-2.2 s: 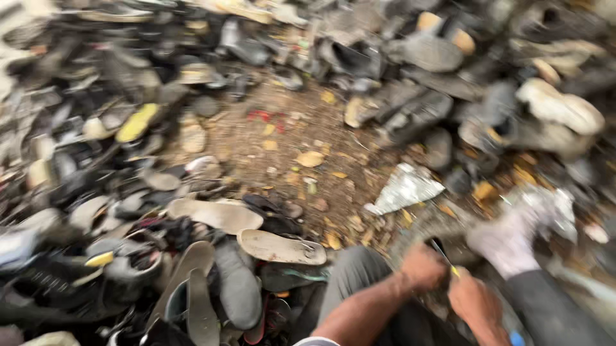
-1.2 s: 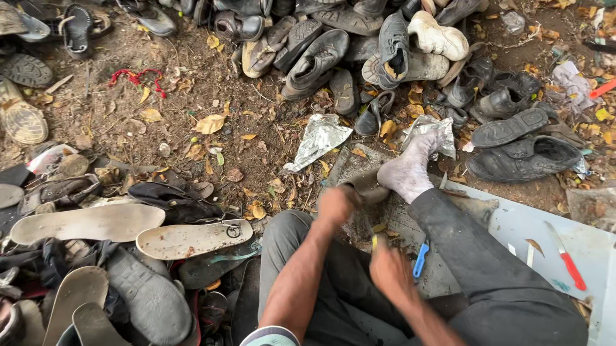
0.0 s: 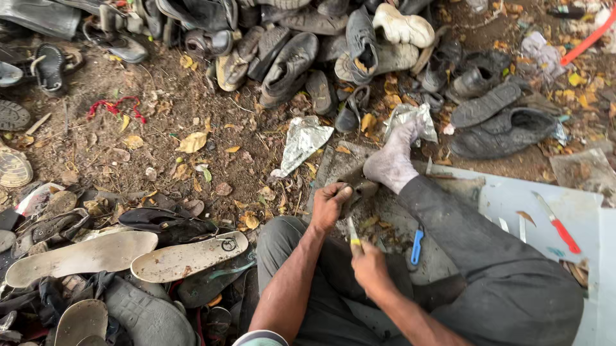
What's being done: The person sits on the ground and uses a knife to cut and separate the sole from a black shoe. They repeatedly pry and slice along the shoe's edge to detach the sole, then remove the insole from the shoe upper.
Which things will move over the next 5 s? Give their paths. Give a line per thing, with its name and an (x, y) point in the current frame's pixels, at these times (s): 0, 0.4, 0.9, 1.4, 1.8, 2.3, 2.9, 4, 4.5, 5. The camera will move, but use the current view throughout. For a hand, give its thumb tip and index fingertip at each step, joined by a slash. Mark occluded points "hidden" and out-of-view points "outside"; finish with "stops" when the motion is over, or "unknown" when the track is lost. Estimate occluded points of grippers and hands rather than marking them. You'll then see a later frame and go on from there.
yellow-handled knife: (355, 241) (352, 262) (383, 249) (402, 241) (411, 239) (391, 235) (391, 232) (369, 215) (360, 206) (365, 219)
dusty dark shoe (upper): (354, 188) (353, 192) (362, 195) (372, 197) (363, 168) (340, 162) (340, 166) (333, 163) (336, 167) (342, 169)
left hand: (350, 190)/(350, 198) (334, 178)/(334, 190) (344, 218)/(347, 214) (353, 228)/(348, 223) (373, 217)/(370, 214) (373, 202)/(373, 195) (367, 200)/(370, 197) (357, 180)/(356, 180) (341, 167)/(342, 168) (346, 191)/(344, 194)
right hand: (354, 247)/(352, 252) (352, 265)/(350, 269) (383, 254)/(377, 253) (401, 245)/(394, 242) (408, 242)/(403, 241) (387, 237)/(381, 237) (392, 236)/(386, 233) (369, 218)/(370, 220) (361, 212)/(362, 213) (364, 220)/(365, 222)

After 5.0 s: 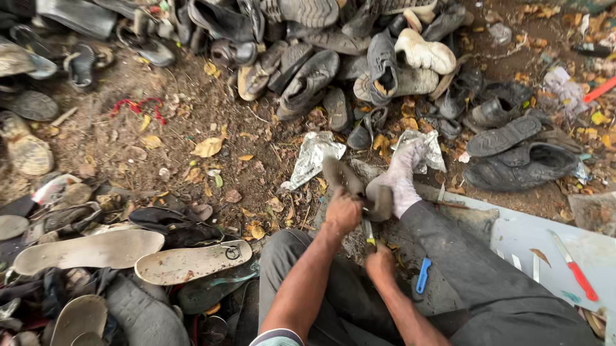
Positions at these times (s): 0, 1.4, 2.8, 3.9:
yellow-handled knife: (371, 240) (372, 234) (369, 224) (366, 243)
dusty dark shoe (upper): (352, 188) (352, 199) stops
left hand: (355, 212)/(352, 214) (362, 201)/(356, 198) (360, 212)/(359, 211) (356, 221)/(335, 213)
right hand: (369, 241)/(370, 244) (369, 233)/(372, 232) (368, 226)/(371, 227) (365, 247)/(369, 246)

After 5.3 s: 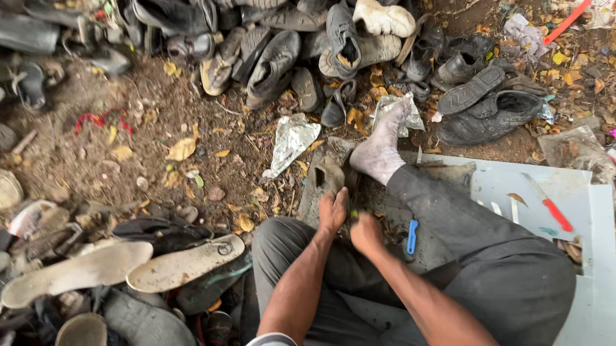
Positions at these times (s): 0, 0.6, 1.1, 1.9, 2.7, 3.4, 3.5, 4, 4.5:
yellow-handled knife: (354, 215) (363, 249) (362, 240) (350, 241) (337, 171) (344, 222) (347, 216) (338, 191) (332, 194)
dusty dark shoe (upper): (331, 177) (337, 188) (342, 193) (315, 180) (314, 188) (316, 197) stops
brown shoe sole: hidden (353, 191) (357, 192) (327, 178) (336, 182) (346, 186) stops
left hand: (343, 189)/(342, 193) (336, 186)/(343, 188) (339, 187)/(350, 184) (314, 193)/(312, 193) (327, 169)/(326, 169) (319, 173)/(315, 175) (318, 170)/(313, 172) (329, 199)/(326, 201) (331, 202)/(327, 208)
right hand: (356, 221)/(356, 218) (361, 252)/(363, 252) (359, 246)/(358, 251) (344, 254)/(349, 253) (340, 175)/(337, 163) (346, 223)/(336, 201) (351, 223)/(345, 205) (345, 200)/(337, 186) (347, 207)/(334, 190)

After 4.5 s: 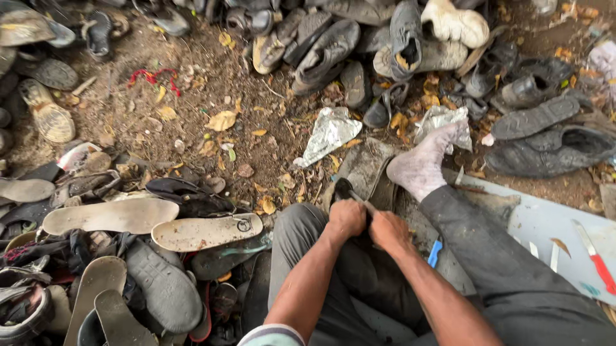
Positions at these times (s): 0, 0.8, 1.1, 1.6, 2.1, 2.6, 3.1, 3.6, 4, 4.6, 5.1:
yellow-handled knife: (366, 206) (381, 229) (386, 229) (389, 235) (396, 244) (457, 309) (399, 246) (400, 245) (400, 227) (437, 214) (462, 223)
dusty dark shoe (upper): (348, 207) (351, 217) (357, 219) (373, 246) (375, 253) (376, 290) (360, 195) hidden hidden hidden hidden
brown shoe sole: (383, 192) (383, 192) (383, 192) (383, 192) (383, 192) (383, 192) (383, 192) (383, 192) (383, 192) (378, 197) (404, 256)
left hand: (363, 213)/(357, 218) (363, 238)/(359, 237) (370, 249)/(368, 244) (378, 264)/(376, 258) (376, 273)/(374, 267) (376, 328)/(379, 318) (383, 203)/(364, 192) (337, 190)/(331, 192) (241, 194)/(230, 197) (364, 217)/(368, 211) (381, 263)/(378, 249)
right hand: (379, 223)/(368, 202) (389, 244)/(376, 221) (398, 245)/(383, 223) (401, 246)/(388, 229) (413, 256)/(399, 238) (465, 318)/(451, 296) (399, 246)/(399, 231) (402, 251)/(400, 243) (401, 234)/(401, 217) (433, 226)/(435, 213) (449, 222)/(454, 215)

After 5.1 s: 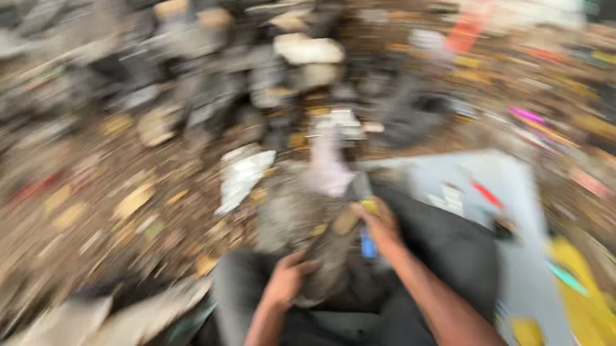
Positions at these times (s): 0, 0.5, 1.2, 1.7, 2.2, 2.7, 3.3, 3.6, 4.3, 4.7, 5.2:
yellow-handled knife: (369, 205) (400, 176) (439, 141) (420, 99) (335, 164) (325, 210) (340, 210) (348, 208) (358, 209) (357, 205) (336, 213)
brown shoe sole: (329, 252) outside hidden hidden hidden hidden hidden hidden hidden hidden hidden
black lace-up shoe: (424, 117) (424, 117) (424, 117) (445, 97) (316, 192) (275, 217) (285, 219) (288, 222) (294, 221) (294, 222) (277, 227)
left hand: (315, 267)/(313, 256) (287, 201)/(293, 203) (305, 206)/(299, 199) (307, 198)/(302, 194) (309, 217)/(286, 190) (319, 230)/(282, 185) (330, 228)/(306, 207) (324, 236)/(300, 196) (326, 222)/(309, 203) (329, 231)/(303, 202) (330, 226)/(313, 217)
right hand: (357, 208)/(362, 201) (498, 200)/(508, 197) (437, 153)/(442, 145) (421, 109)/(428, 102) (348, 181)/(326, 169) (321, 214)/(315, 203) (332, 213)/(330, 219) (342, 211)/(335, 205) (348, 211)/(343, 208) (348, 210)/(342, 206) (330, 221)/(332, 229)

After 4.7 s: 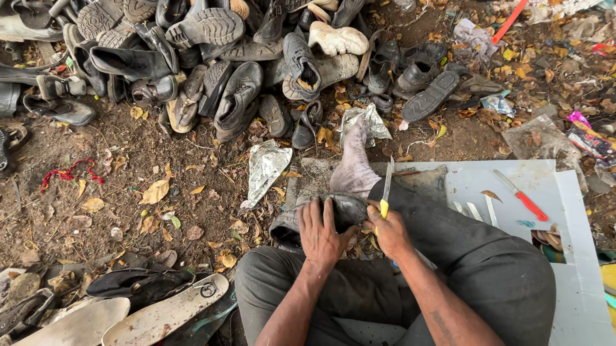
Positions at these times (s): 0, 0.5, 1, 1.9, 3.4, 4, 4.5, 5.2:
yellow-handled knife: (384, 205) (356, 211) (365, 223) (356, 238) (361, 254) (361, 254) (361, 254) (358, 242)
black lace-up shoe: (316, 220) (296, 223) (292, 218) (294, 217) (289, 192) (311, 221) (320, 229) (279, 208)
left hand: (352, 230)/(327, 201) (351, 224)/(333, 214) (344, 221)/(332, 194) (345, 208)/(337, 188) (315, 171)/(296, 163) (305, 207)/(302, 193) (319, 217)/(311, 207) (277, 182)/(237, 187)
right hand: (371, 208)/(364, 203) (349, 217)/(350, 226) (360, 226)/(361, 231) (355, 244)/(360, 230) (424, 193)/(425, 184) (321, 210)/(318, 200) (341, 218)/(335, 223) (359, 250)/(363, 243)

